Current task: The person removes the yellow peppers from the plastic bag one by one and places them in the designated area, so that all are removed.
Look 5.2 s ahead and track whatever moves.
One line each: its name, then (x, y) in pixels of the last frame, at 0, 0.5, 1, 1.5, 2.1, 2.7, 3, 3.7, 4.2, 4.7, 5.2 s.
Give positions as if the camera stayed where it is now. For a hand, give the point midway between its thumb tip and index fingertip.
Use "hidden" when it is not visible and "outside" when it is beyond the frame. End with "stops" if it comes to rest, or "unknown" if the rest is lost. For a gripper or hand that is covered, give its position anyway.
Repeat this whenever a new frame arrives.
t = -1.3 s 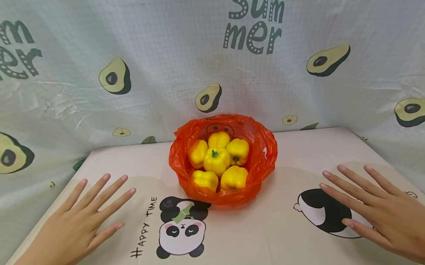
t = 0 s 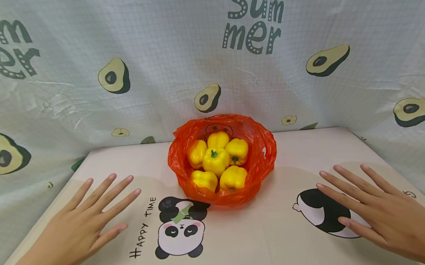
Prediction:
yellow bell pepper: (205, 180) (205, 180) (205, 180) (205, 180) (205, 180) (204, 184) (203, 179) (200, 176) (199, 177) (200, 175) (201, 168)
left hand: (134, 210) (148, 203) (172, 189) (193, 179) (203, 181) (205, 187) (202, 182) (202, 175) (204, 186) (203, 178) (202, 168)
right hand: (321, 206) (307, 200) (286, 185) (267, 156) (245, 153) (243, 159) (247, 161) (245, 163) unknown

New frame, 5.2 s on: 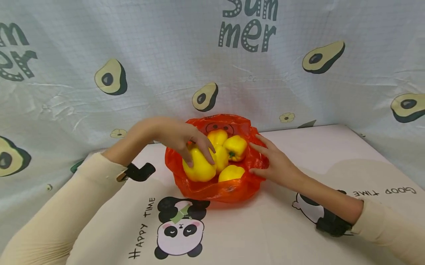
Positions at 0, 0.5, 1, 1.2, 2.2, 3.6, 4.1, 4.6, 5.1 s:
yellow bell pepper: (199, 166) (193, 147) (174, 146) (170, 147) (148, 159) (133, 161) (130, 161) (127, 161) (121, 158)
left hand: (200, 165) (192, 153) (173, 154) (169, 153) (144, 165) (131, 165) unknown

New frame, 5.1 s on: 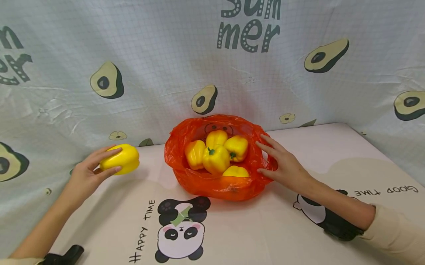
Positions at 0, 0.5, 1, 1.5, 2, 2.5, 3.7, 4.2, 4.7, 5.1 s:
yellow bell pepper: (120, 159) (116, 165) (116, 169) (110, 162) (111, 156) (109, 158) (98, 145) stops
left hand: (118, 159) (114, 160) (113, 165) (106, 160) (105, 156) (102, 157) (169, 119) (201, 128) (209, 140) (212, 147)

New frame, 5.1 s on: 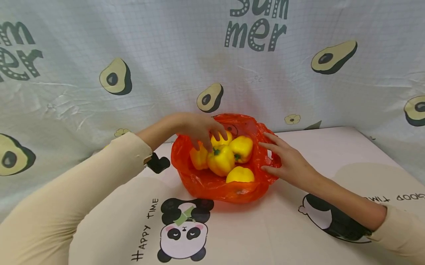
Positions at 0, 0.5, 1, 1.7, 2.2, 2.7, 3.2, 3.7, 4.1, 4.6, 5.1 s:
yellow bell pepper: (221, 160) (221, 160) (221, 163) (222, 164) (225, 160) (222, 154) (212, 152) (200, 157) (196, 159) (188, 163) (169, 165)
left hand: (218, 147) (228, 153) (228, 164) (232, 170) (232, 166) (226, 159) (217, 157) (206, 159) (200, 162) (191, 166) (172, 165)

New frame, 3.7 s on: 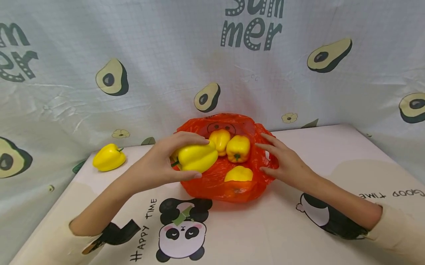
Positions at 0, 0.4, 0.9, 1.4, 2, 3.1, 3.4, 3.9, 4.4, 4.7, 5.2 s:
yellow bell pepper: (197, 158) (192, 159) (184, 163) (166, 165) (137, 168) (131, 157) (124, 150) (122, 155) (123, 152) (124, 153) (129, 152)
left hand: (202, 159) (196, 163) (187, 167) (169, 165) (143, 166) (133, 155) (126, 150) (125, 149) (126, 150) (126, 149) (131, 150)

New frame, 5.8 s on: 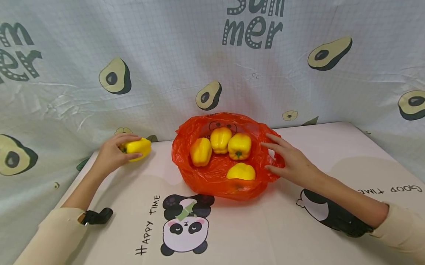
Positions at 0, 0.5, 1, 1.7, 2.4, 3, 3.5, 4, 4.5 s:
left hand: (138, 147) (138, 144) (139, 143) (140, 147) (131, 153) (131, 153) (132, 152) (143, 132) (190, 122)

